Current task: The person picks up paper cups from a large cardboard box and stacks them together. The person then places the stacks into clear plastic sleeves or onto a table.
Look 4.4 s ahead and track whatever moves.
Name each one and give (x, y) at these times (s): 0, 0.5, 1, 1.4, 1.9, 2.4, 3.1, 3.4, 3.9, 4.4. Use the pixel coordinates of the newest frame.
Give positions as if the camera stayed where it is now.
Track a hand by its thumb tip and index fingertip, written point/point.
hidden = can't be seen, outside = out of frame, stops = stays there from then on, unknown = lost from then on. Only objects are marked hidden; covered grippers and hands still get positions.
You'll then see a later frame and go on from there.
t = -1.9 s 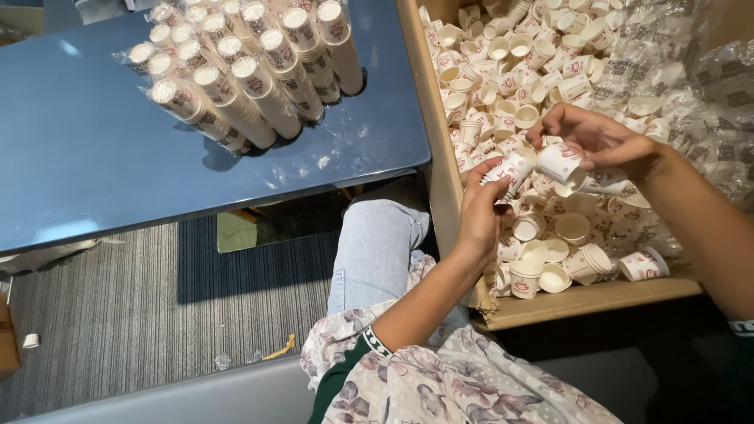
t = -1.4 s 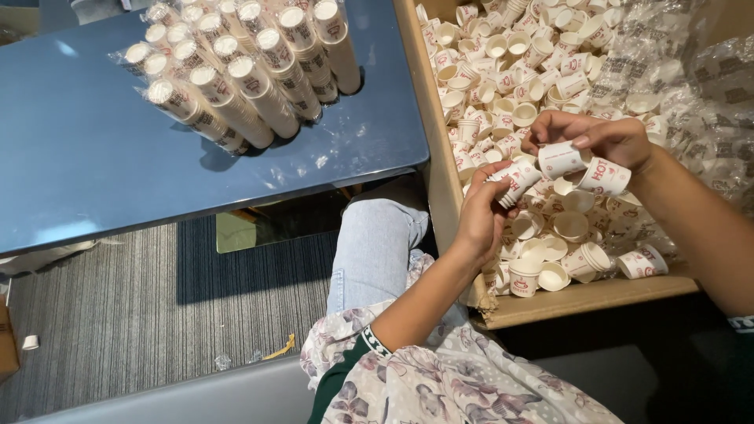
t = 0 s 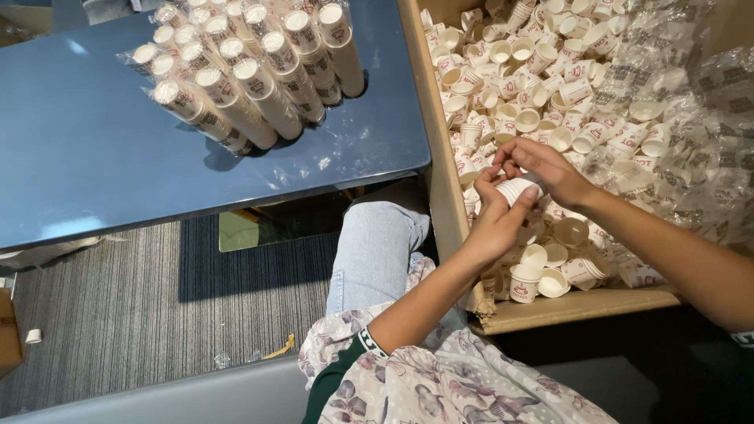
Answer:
stack of nested paper cups: (518, 191) (509, 182) (512, 177) (506, 180) (511, 180) (414, 206) (302, 291) (292, 301) (294, 293) (299, 293)
white paper cup with red print: hidden hidden hidden (539, 139) (519, 170) hidden hidden hidden hidden hidden
left hand: (526, 187)/(502, 172) (520, 190)/(501, 174) (521, 184)/(503, 170) (516, 185)/(498, 172) (517, 183)/(493, 165) (419, 211)/(406, 197) (291, 299)/(290, 283) (274, 313)/(282, 293) (276, 305)/(282, 287) (281, 301)/(287, 284)
right hand: (513, 156)/(499, 162) (517, 194)/(526, 175) (519, 193)/(515, 177) (546, 130)/(535, 124) (531, 173)/(511, 155) (520, 179)/(521, 174) (325, 307)/(301, 291) (323, 297)/(301, 278) (530, 119)/(543, 94) (492, 183)/(492, 179)

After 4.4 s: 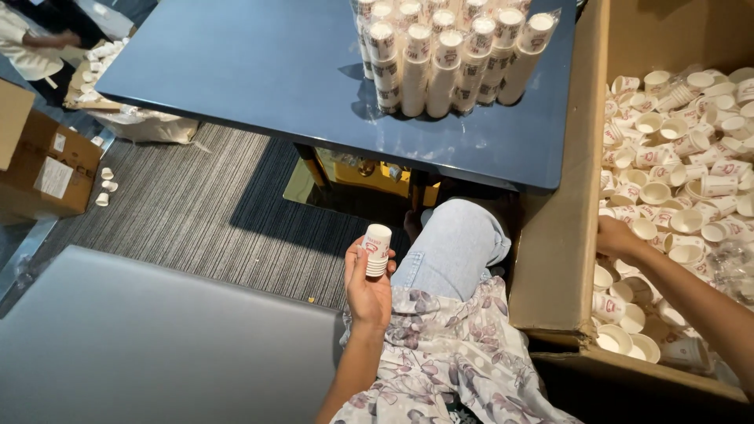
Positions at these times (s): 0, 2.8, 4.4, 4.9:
stack of nested paper cups: (376, 250) (383, 252) (381, 249) (395, 248)
left hand: (358, 249)/(368, 237) (378, 253)/(381, 234) (375, 252)/(375, 229) (390, 252)/(391, 229)
right hand: (578, 240)/(578, 237) (576, 196)/(590, 148) unknown

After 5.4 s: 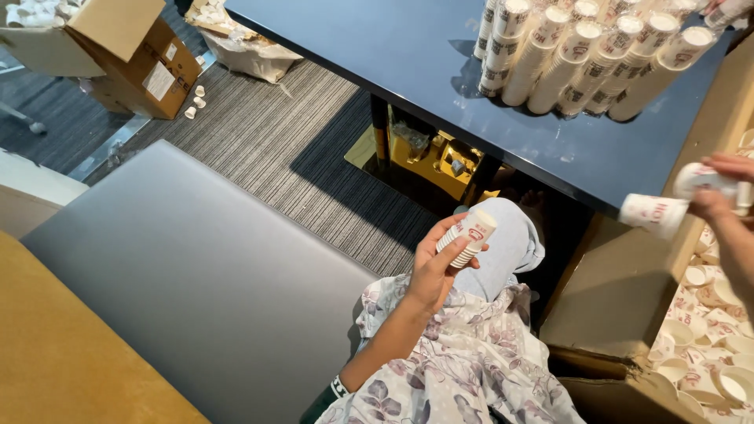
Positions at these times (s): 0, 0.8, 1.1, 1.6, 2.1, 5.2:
stack of nested paper cups: (465, 238) (531, 278) (496, 252) (508, 284) (497, 262) (483, 255)
white paper cup with red print: (652, 214) (559, 255) (517, 223) hidden hidden hidden
white paper cup with red print: (707, 185) (579, 211) (556, 230) (528, 256) (526, 248) hidden
left hand: (463, 238)/(469, 217) (513, 271)/(532, 259) (481, 248)/(503, 233) (496, 286)/(516, 275) (495, 254)/(509, 241) (476, 253)/(492, 242)
right hand: (681, 197)/(695, 177) (570, 221)/(570, 207) (556, 236)/(551, 214) (532, 264)/(518, 246) (524, 269)/(516, 250) (579, 242)/(571, 217)

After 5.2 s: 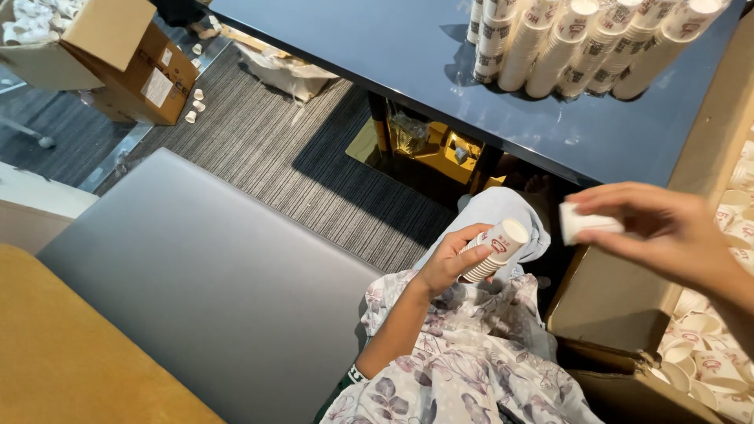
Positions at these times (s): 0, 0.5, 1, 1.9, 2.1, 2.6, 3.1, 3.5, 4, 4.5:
stack of nested paper cups: (494, 251) (485, 257) (476, 253) (501, 265) (522, 282) (526, 275) (530, 268) (573, 285) (593, 283) (627, 270)
white paper cup with red print: (589, 223) (498, 244) hidden hidden hidden hidden hidden hidden hidden hidden
white paper cup with red print: hidden hidden hidden (744, 220) (620, 226) (570, 236) (542, 249) hidden hidden hidden
white paper cup with red print: hidden hidden hidden hidden (676, 195) (635, 205) (591, 217) (671, 252) (628, 258) hidden
left hand: (486, 248)/(503, 236) (480, 257)/(495, 247) (472, 245)/(489, 239) (497, 260)/(514, 252) (518, 278)/(534, 269) (523, 274)/(535, 263) (533, 259)/(548, 247) (581, 281)/(593, 265) (600, 275)/(608, 263) (632, 262)/(648, 263)
right hand: (595, 235)/(585, 208) (499, 256)/(479, 225) (718, 254)/(736, 241) (741, 226)/outside (634, 225)/(659, 244) (572, 252)/(599, 253) (568, 275)/(576, 259) (668, 263)/(662, 229) (662, 260)/(619, 232) (696, 277)/(698, 243)

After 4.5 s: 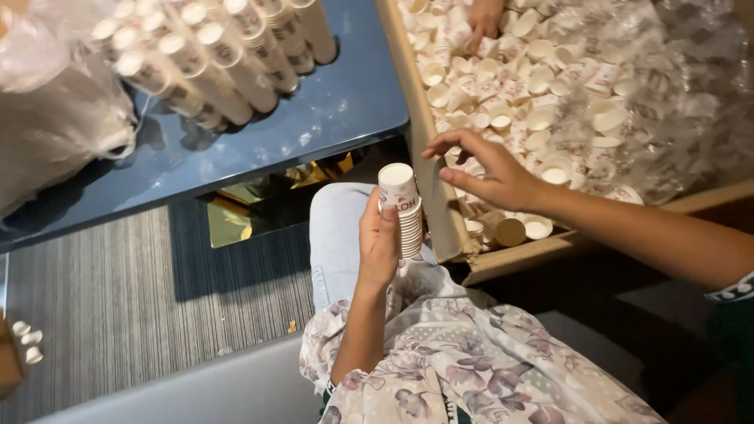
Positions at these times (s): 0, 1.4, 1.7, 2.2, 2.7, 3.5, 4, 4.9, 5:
stack of nested paper cups: (401, 210) (541, 195) (549, 203) (532, 197) (540, 215) (543, 221) (548, 221) (547, 209) (544, 192)
crumpled clear plastic sleeves: (672, 94) (676, 133) (707, 165) (670, 194) (690, 198) (696, 189) (695, 189) outside outside
left hand: (393, 205)/(412, 190) (547, 207)/(535, 187) (552, 212)/(541, 188) (535, 209)/(514, 186) (542, 225)/(525, 201) (548, 229)/(523, 209) (554, 228)/(524, 209) (554, 216)/(522, 200) (551, 202)/(525, 181)
right hand: (446, 174)/(433, 145) (661, 23)/(658, 20) (632, 147)/(651, 108) (645, 191)/(642, 166) (665, 187)/(665, 177) (664, 189)/(656, 168) (668, 183)/(665, 158) (549, 96)/(548, 65) (549, 111)/(533, 85)

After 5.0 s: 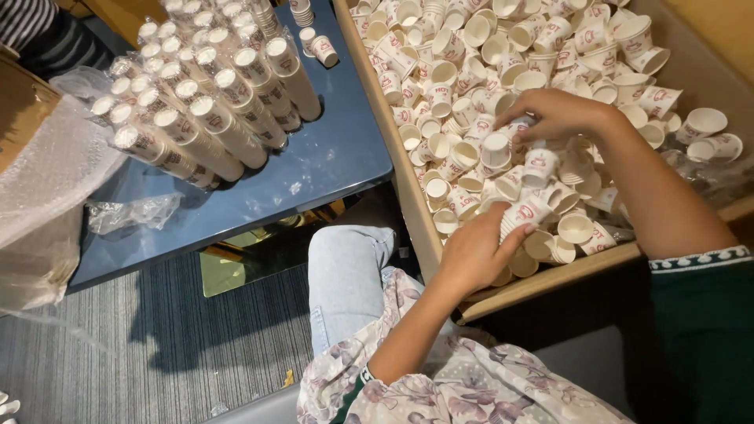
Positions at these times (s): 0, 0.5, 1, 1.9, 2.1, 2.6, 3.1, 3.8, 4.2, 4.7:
stack of nested paper cups: (522, 218) (496, 178) (490, 179) (491, 181) (487, 173) (468, 164) (474, 164) (477, 157) (472, 155) (480, 155)
few nested paper cups: (507, 138) (528, 114) (497, 162) hidden hidden hidden hidden hidden hidden hidden
few nested paper cups: hidden hidden hidden (501, 112) (496, 145) hidden hidden hidden hidden hidden
left hand: (528, 227)/(503, 209) (502, 183)/(484, 166) (500, 183)/(476, 156) (494, 184)/(477, 162) (490, 182)/(462, 158) (470, 180)/(446, 140) (474, 181)/(452, 140) (473, 177)/(447, 137) (468, 175)/(443, 135) (474, 177)/(452, 135)
right hand: (519, 142)/(502, 119) (536, 118)/(513, 88) (518, 165)/(488, 144) (526, 80)/(521, 78) (520, 129)/(514, 125) (486, 138)/(480, 122) (482, 172)/(468, 148) (511, 106)/(485, 67) (497, 171)/(487, 158) (506, 101)/(490, 72)

